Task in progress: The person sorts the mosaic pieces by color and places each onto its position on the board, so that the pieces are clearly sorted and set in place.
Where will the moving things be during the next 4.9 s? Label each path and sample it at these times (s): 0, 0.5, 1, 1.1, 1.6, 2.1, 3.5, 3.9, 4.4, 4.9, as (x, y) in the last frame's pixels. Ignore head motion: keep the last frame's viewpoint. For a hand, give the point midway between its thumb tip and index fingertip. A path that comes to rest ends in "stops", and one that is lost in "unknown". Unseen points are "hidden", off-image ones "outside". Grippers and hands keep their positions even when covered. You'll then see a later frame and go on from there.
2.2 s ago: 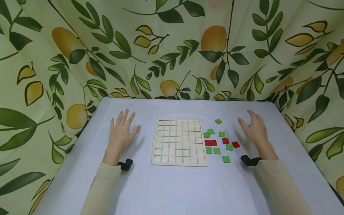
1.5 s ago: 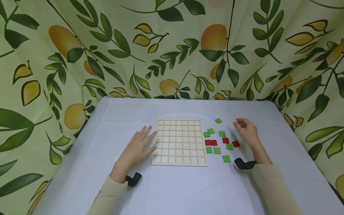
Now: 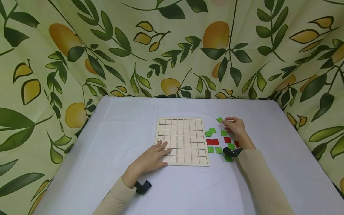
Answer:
green square mosaic tile: (220, 120) (220, 120) (220, 120) (220, 120) (220, 120) (220, 120) (209, 123) (202, 126) (196, 127) (189, 128)
right hand: (227, 120) (226, 121) (225, 123) (225, 122) (225, 123) (225, 122) (214, 125) (207, 128) (200, 129) (193, 131)

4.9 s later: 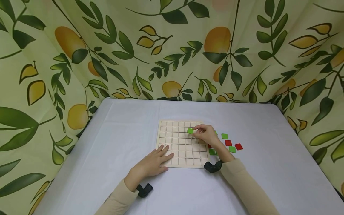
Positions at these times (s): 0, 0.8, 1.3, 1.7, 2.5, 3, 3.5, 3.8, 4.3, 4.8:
green square mosaic tile: (190, 131) (182, 132) (179, 133) (177, 133) stops
right hand: (194, 133) (185, 133) (183, 134) (181, 135) (179, 136) (178, 136) (183, 134) (188, 134) (202, 134) (211, 133)

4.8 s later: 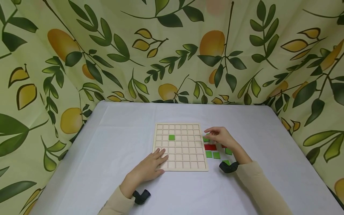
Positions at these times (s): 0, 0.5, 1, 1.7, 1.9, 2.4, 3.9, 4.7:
green square mosaic tile: (221, 138) (221, 138) (221, 138) (221, 138) (221, 138) (221, 137) (218, 135) (210, 136)
right hand: (207, 135) (214, 135) (221, 136) (225, 138) (225, 138) (225, 138) (223, 136) (214, 138)

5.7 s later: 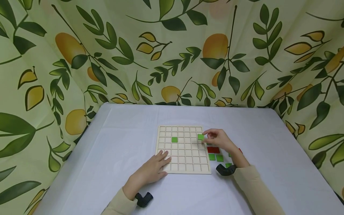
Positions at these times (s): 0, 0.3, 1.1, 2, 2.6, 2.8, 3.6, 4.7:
green square mosaic tile: (200, 137) (198, 137) (190, 138) (183, 139) stops
right hand: (206, 139) (202, 139) (194, 140) (187, 141) stops

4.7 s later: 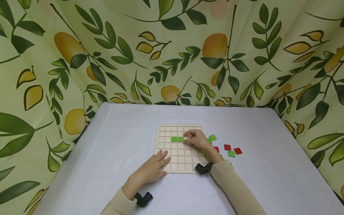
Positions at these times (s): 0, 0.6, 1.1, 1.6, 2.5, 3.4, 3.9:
right hand: (185, 139) (190, 140) (199, 140) (204, 141) (215, 137) stops

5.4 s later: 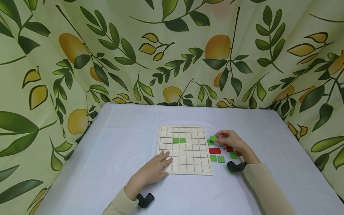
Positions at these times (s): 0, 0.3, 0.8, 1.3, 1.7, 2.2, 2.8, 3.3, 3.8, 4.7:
green square mosaic tile: (213, 138) (210, 139) (206, 140) (203, 140) (200, 139) (196, 139) (193, 140) (190, 139) stops
right hand: (218, 140) (215, 140) (211, 142) (207, 141) (204, 142) (200, 141) (196, 142) (194, 141) stops

